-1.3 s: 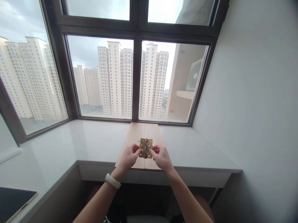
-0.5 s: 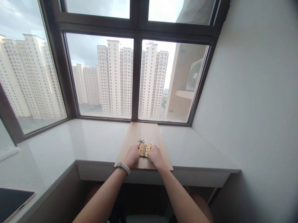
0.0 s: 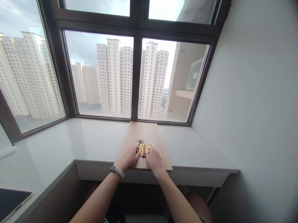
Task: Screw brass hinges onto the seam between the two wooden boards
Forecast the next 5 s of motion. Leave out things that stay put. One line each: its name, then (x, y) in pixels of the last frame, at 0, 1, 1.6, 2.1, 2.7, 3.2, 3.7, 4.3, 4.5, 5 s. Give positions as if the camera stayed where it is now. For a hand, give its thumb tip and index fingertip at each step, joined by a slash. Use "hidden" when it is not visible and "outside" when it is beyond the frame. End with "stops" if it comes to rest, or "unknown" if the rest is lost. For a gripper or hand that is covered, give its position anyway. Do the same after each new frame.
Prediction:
right hand: (147, 152)/(147, 151) (144, 155)/(144, 154) stops

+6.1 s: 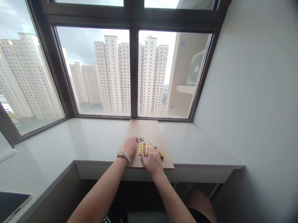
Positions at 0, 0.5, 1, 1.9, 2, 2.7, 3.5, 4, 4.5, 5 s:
yellow and black screwdriver: (156, 149) (156, 149) (156, 149) (156, 149) (156, 149) (156, 148) (147, 135) (145, 133) stops
small metal screw: hidden (137, 140) (140, 140) (142, 142) stops
left hand: (137, 141)/(138, 142) (136, 140)/(138, 141) (139, 141)/(141, 141) (142, 142)/(144, 142) stops
right hand: (143, 153)/(146, 149) (143, 154)/(146, 149) (143, 154)/(146, 150) (143, 154)/(146, 149) (143, 154)/(146, 149) (159, 153)/(161, 153) (152, 133)/(149, 132) (150, 130)/(144, 132) (146, 129)/(141, 128) (142, 127)/(142, 126)

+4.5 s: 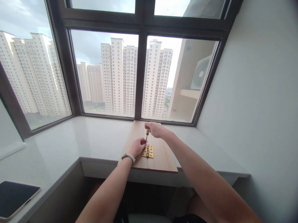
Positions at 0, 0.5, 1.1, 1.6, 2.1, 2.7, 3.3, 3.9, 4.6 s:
left hand: (146, 145)/(147, 144) (146, 144)/(147, 144) (146, 144)/(147, 144) (146, 144)/(147, 144) (148, 143)/(146, 139) (149, 131)/(150, 125) stops
right hand: (151, 131)/(146, 129) (147, 129)/(146, 127) (147, 127)/(146, 126) (145, 127)/(146, 126) (145, 127)/(147, 128) (148, 141)/(150, 139) (146, 152)/(146, 146) stops

